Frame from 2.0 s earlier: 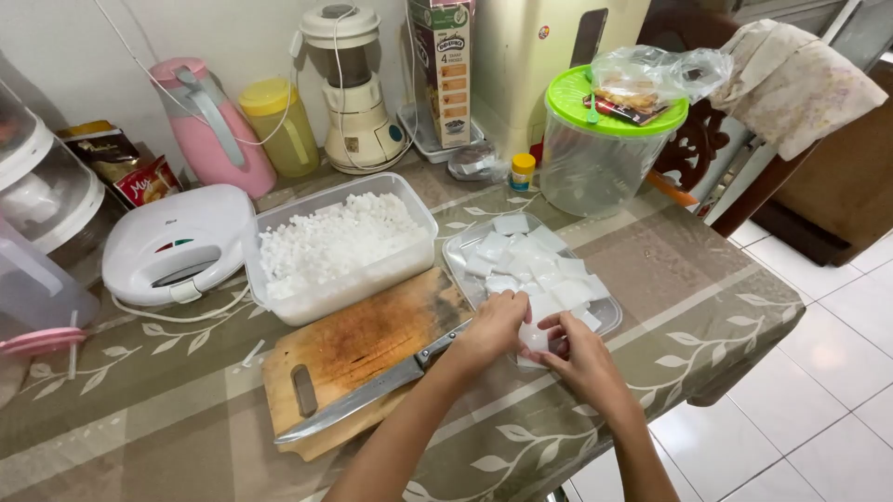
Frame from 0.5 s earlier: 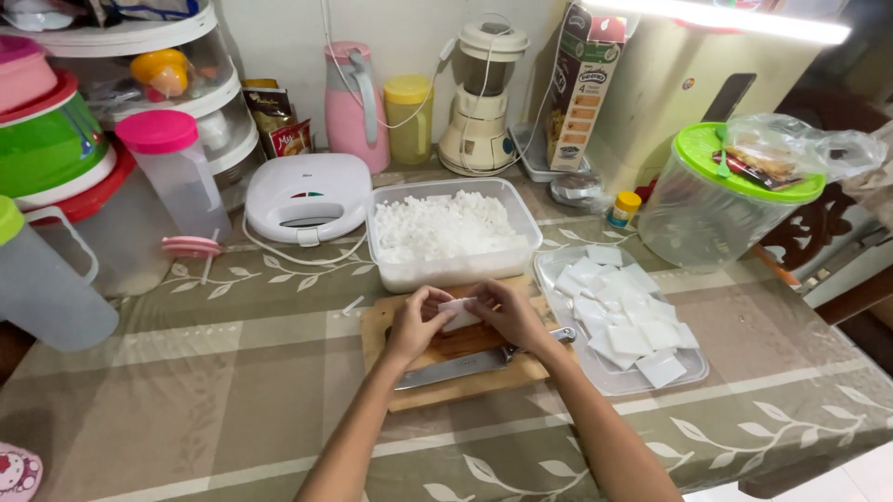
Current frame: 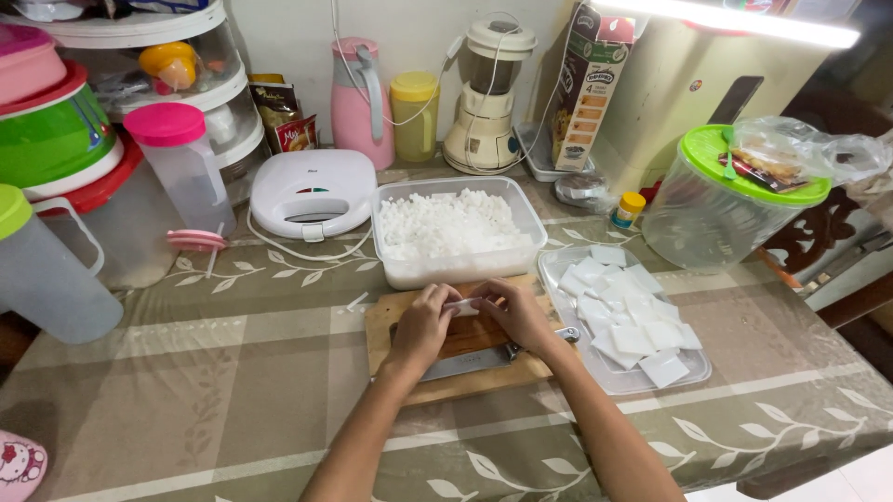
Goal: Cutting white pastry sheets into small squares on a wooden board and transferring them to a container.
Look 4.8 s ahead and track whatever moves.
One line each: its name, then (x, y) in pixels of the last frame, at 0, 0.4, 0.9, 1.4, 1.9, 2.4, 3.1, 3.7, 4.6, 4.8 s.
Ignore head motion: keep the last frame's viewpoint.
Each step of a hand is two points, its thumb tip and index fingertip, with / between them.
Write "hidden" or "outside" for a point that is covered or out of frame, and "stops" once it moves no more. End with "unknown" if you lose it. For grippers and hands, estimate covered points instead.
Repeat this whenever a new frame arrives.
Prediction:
long kitchen knife with dark and silver handle: (484, 358) (484, 358) (484, 358) (478, 356) (482, 350) (477, 347) (471, 336) (474, 323) (483, 289) (482, 290)
left hand: (459, 309)/(459, 302) (458, 300)/(454, 295) (461, 321)/(457, 305) (461, 322)/(454, 305) (460, 321)/(454, 304) (460, 321)/(455, 303) (457, 315)/(450, 306) (457, 295)/(447, 284) (487, 339)/(475, 308) (488, 339)/(474, 309)
right hand: (471, 302)/(470, 297) (467, 302)/(465, 295) (480, 326)/(474, 314) (486, 378)/(485, 349) (509, 377)/(500, 339) (510, 364)/(503, 340) (506, 342)/(493, 326) (503, 326)/(493, 319) (506, 288)/(499, 285) (504, 289)/(498, 285)

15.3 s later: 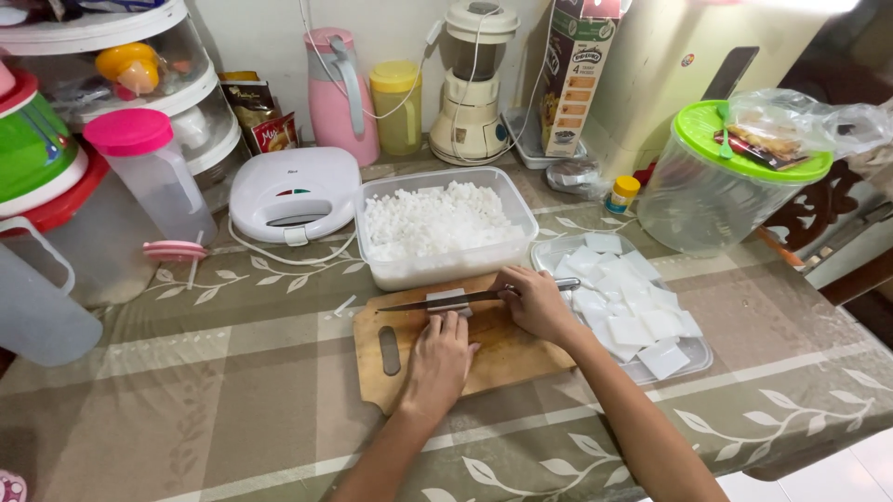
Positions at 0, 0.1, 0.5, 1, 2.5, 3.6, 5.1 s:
long kitchen knife with dark and silver handle: (479, 296) (478, 300) (475, 304) (477, 304) (484, 294) (520, 336) (502, 357)
left hand: (477, 350)/(460, 322) (477, 350)/(459, 323) (477, 350)/(459, 326) (477, 351)/(460, 324) (467, 338)/(455, 315) (459, 315)/(443, 292) (462, 322)/(444, 289)
right hand: (500, 295)/(501, 294) (499, 296)/(502, 295) (498, 300)/(499, 298) (496, 299)/(498, 298) (503, 293)/(503, 291) (539, 357)/(542, 350) (504, 377)/(503, 356)

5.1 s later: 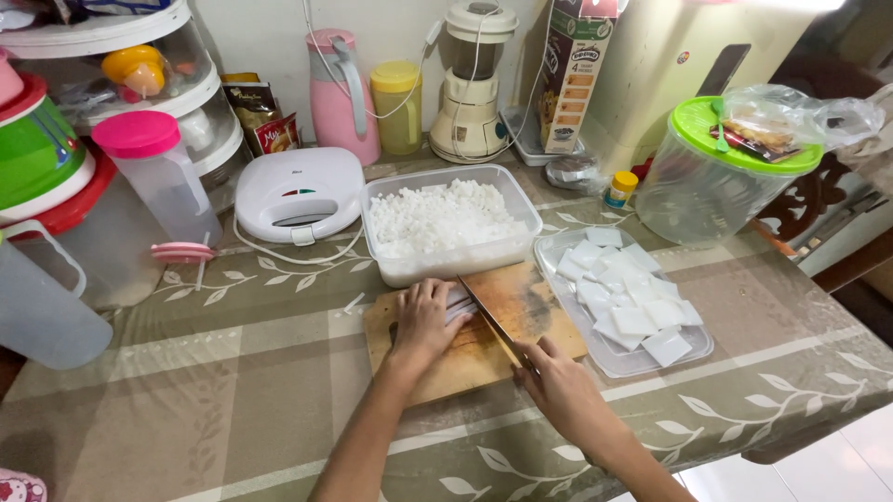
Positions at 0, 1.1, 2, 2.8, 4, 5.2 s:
long kitchen knife with dark and silver handle: (513, 349) (510, 365) (514, 360) (513, 360) (521, 371) (523, 387)
right hand: (517, 368)/(513, 348) (504, 373)/(502, 351) (510, 375)/(507, 352) (515, 371)/(502, 345) (523, 380)/(509, 352) (529, 400)/(510, 373)

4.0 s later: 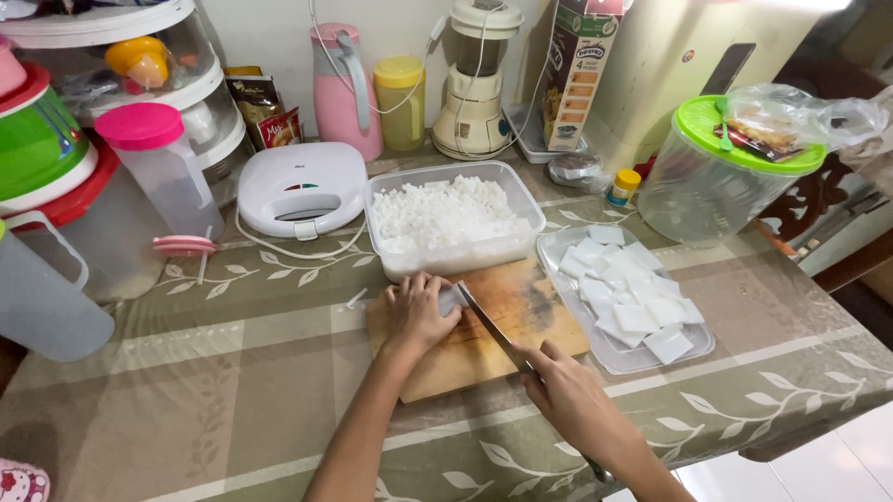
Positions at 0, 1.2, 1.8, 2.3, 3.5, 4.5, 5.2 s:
long kitchen knife with dark and silver handle: (525, 367) (526, 383) (509, 365) (508, 367) (496, 357) (496, 367) (506, 378)
left hand: (459, 307)/(448, 289) (458, 309)/(444, 290) (455, 307)/(443, 289) (454, 307)/(443, 291) (451, 310)/(437, 292) (445, 312)/(435, 294) (445, 316)/(432, 297)
right hand: (527, 376)/(512, 348) (533, 396)/(514, 369) (512, 376)/(499, 355) (511, 379)/(497, 355) (498, 367)/(483, 339) (497, 378)/(487, 354) (512, 389)/(497, 360)

